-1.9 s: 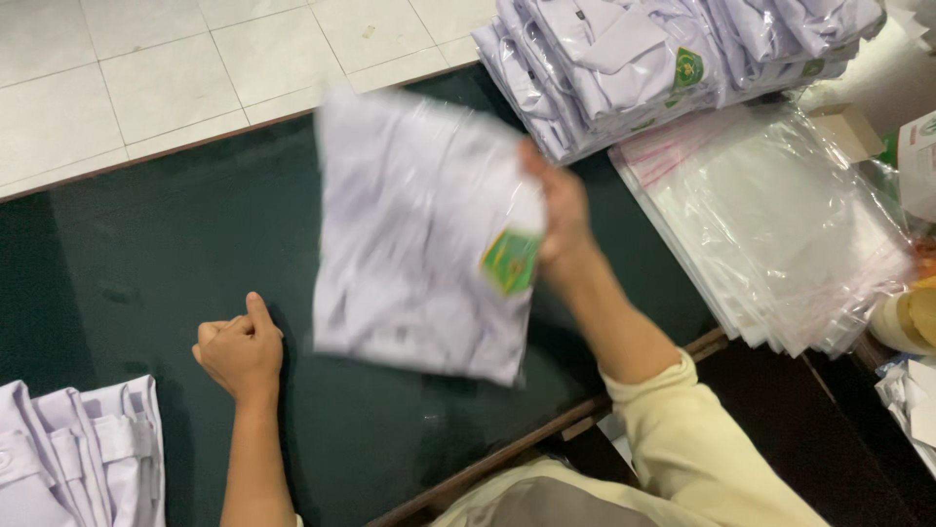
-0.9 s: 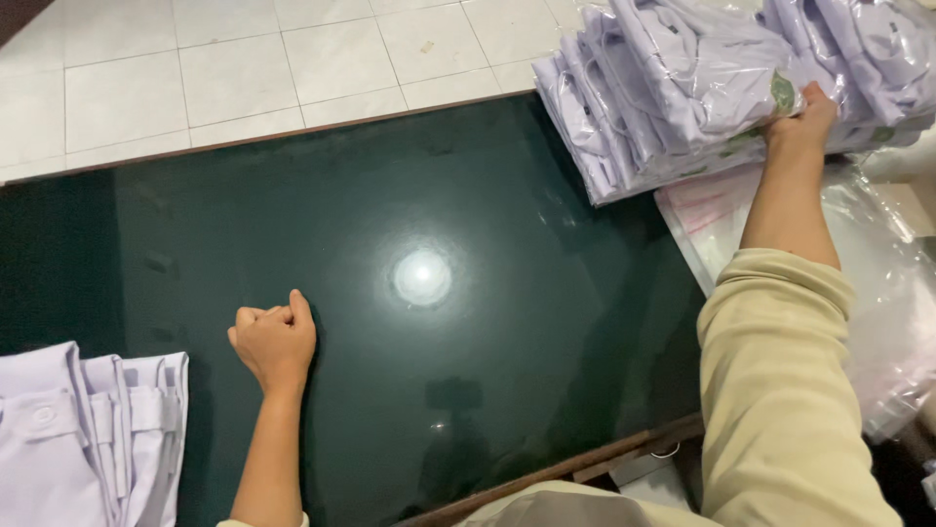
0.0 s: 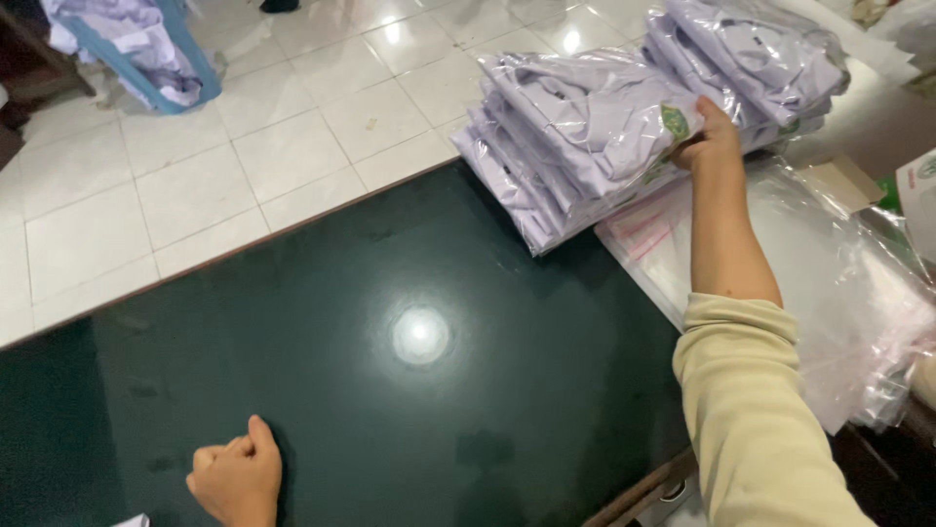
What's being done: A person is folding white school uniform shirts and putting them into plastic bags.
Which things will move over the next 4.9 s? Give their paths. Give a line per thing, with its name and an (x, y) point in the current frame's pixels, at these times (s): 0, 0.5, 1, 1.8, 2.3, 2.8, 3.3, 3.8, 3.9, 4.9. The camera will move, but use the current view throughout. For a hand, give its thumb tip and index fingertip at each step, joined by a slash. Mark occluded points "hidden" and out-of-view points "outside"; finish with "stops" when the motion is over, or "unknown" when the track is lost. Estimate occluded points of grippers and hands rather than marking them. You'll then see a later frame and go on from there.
white uniform shirt in a clear plastic bag: (597, 114) (587, 112) (591, 114) (616, 241) stops
left hand: (251, 433)/(266, 464) (241, 427)/(261, 475) (250, 425)/(271, 469) (255, 428)/(270, 461) (262, 425)/(270, 451) outside outside outside outside outside
right hand: (692, 99)/(683, 102) (694, 116)/(689, 109) (705, 117)/(696, 129) (559, 149)/(558, 106) (519, 159)/(527, 99) (495, 432)/(490, 357) (503, 400)/(489, 361) (500, 408)/(487, 368) (499, 410)/(487, 371) outside

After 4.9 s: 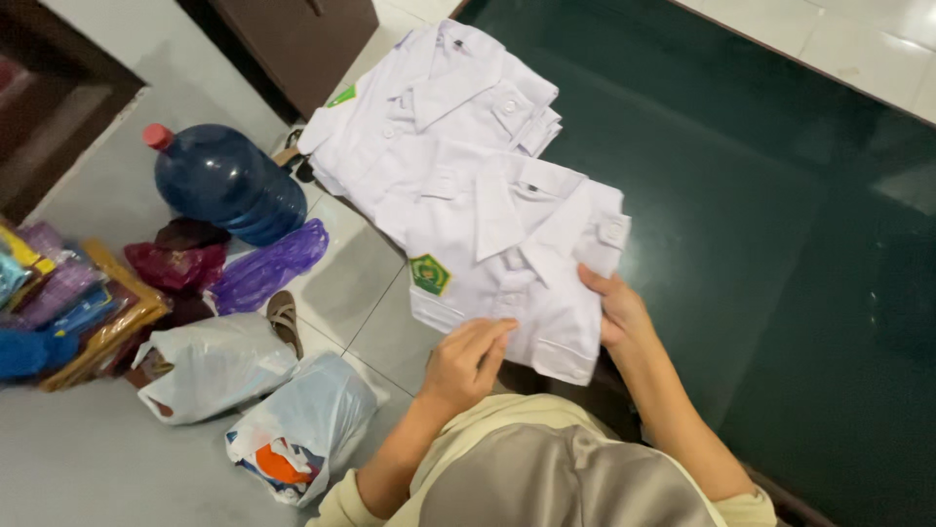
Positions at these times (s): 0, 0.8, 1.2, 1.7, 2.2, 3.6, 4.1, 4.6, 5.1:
white uniform shirt with green badge: (515, 261) (644, 290) (639, 292) (626, 301) (636, 304) (608, 289) (595, 288) stops
left hand: (506, 348)/(520, 332) (589, 294)/(610, 255) (627, 309)/(657, 282) (834, 435)/(797, 328) (747, 319)/(788, 305) (609, 237)/(603, 199) (609, 230)/(607, 198) stops
right hand: (578, 271)/(581, 258) (772, 391)/(759, 400) (759, 357)/(791, 350) (798, 383)/(745, 351) (761, 389)/(757, 366) (854, 306)/(872, 295) (929, 314)/(922, 320) outside (896, 484)/(853, 484)

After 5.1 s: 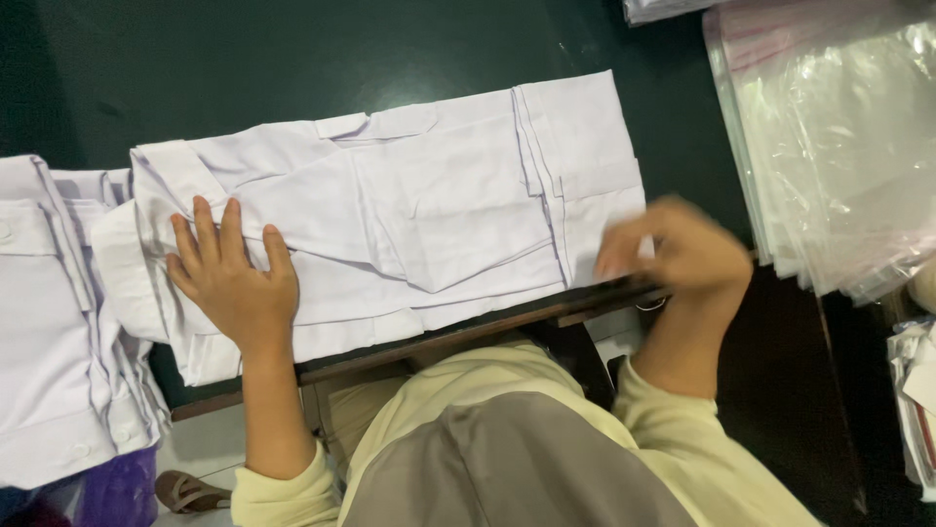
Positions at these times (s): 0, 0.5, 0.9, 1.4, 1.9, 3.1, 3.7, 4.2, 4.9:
white uniform shirt with green badge: (380, 222) (382, 225) (378, 228) (381, 225) (383, 226) (381, 226) (385, 225) (447, 215) (433, 226)
left hand: (266, 237)/(237, 212) (268, 239)/(240, 216) (274, 240)/(240, 215) (269, 238)/(240, 215) (268, 239)/(239, 216) (267, 237)/(239, 217) (274, 241)/(240, 216) (265, 246)/(233, 222) (283, 254)/(248, 222)
right hand: (620, 274)/(606, 284) (537, 195)/(544, 185) (562, 186)/(567, 198) (564, 403)/(549, 396) (534, 198)/(534, 201) (659, 159)/(664, 171) (527, 213)/(582, 163) (720, 139)/(723, 144) (722, 137)/(733, 113)

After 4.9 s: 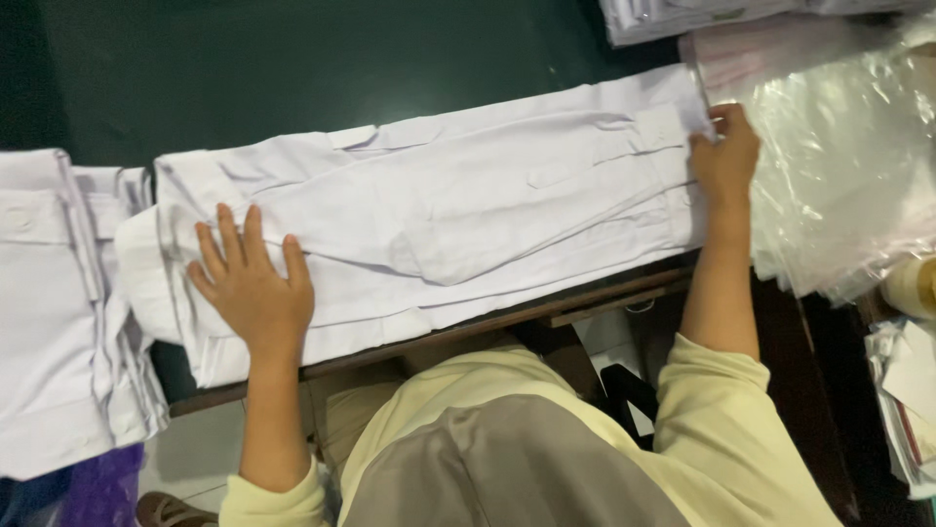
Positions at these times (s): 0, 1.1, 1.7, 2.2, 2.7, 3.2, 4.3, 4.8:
white uniform shirt with green badge: (431, 227) (452, 218) (451, 214) (443, 230) (430, 237) (431, 233) (445, 253) (430, 240)
left hand: (289, 248)/(256, 217) (236, 238)/(207, 227) (223, 242)/(219, 227) (230, 244)/(223, 238) (321, 294)/(299, 288) (328, 290)/(313, 286) (326, 280)/(316, 274) (308, 269)/(301, 260)
right hand: (701, 147)/(710, 126) (700, 152)/(727, 128) (722, 170)/(736, 137) (709, 165)/(725, 145) (704, 185)/(719, 164) (707, 179)/(707, 170) unknown

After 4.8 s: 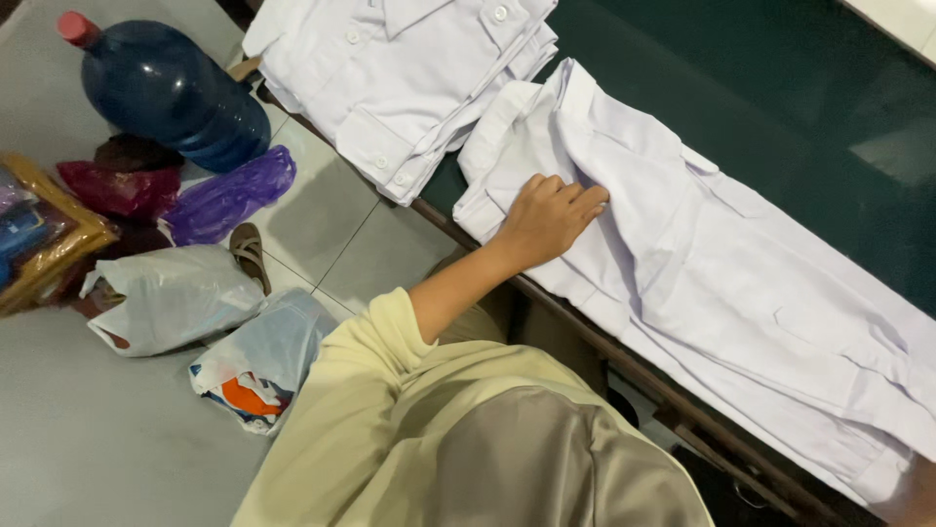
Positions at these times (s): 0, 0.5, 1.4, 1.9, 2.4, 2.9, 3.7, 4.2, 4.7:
white uniform shirt with green badge: (709, 285) (708, 287) (713, 277) (710, 268) (710, 282) (714, 275) (702, 281) (708, 273) (696, 271)
left hand: (599, 218)/(598, 208) (597, 209)/(602, 200) (553, 211)/(527, 207) (551, 180)/(532, 168) (493, 197)/(480, 189) (469, 164)/(468, 150) (602, 149)/(600, 109) (580, 86)/(564, 70) (560, 101)/(569, 77)

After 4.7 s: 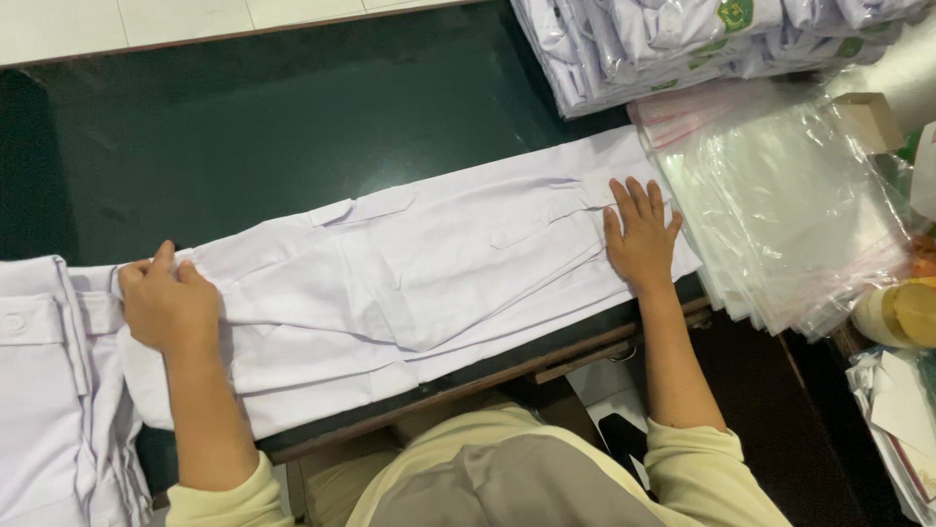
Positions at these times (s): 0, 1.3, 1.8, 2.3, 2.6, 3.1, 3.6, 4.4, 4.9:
white uniform shirt with green badge: (412, 278) (411, 291) (405, 288) (368, 303) (360, 304) (367, 302) (360, 302) (352, 310) (424, 271)
left hand: (183, 276)/(169, 252) (492, 283)/(448, 226) (590, 303)/(577, 246) (575, 302)/(568, 278) (551, 310)/(550, 268) (541, 288)/(516, 242) (535, 288)/(514, 243) (575, 245)/(494, 213) (519, 225)/(512, 197)
right hand: (610, 219)/(615, 191) (609, 226)/(677, 211) (618, 239)/(644, 195) (557, 282)/(540, 216) (569, 234)/(555, 202) (559, 234)/(553, 199) (545, 213)/(552, 177) (521, 341)/(529, 337) (453, 319)/(442, 312)

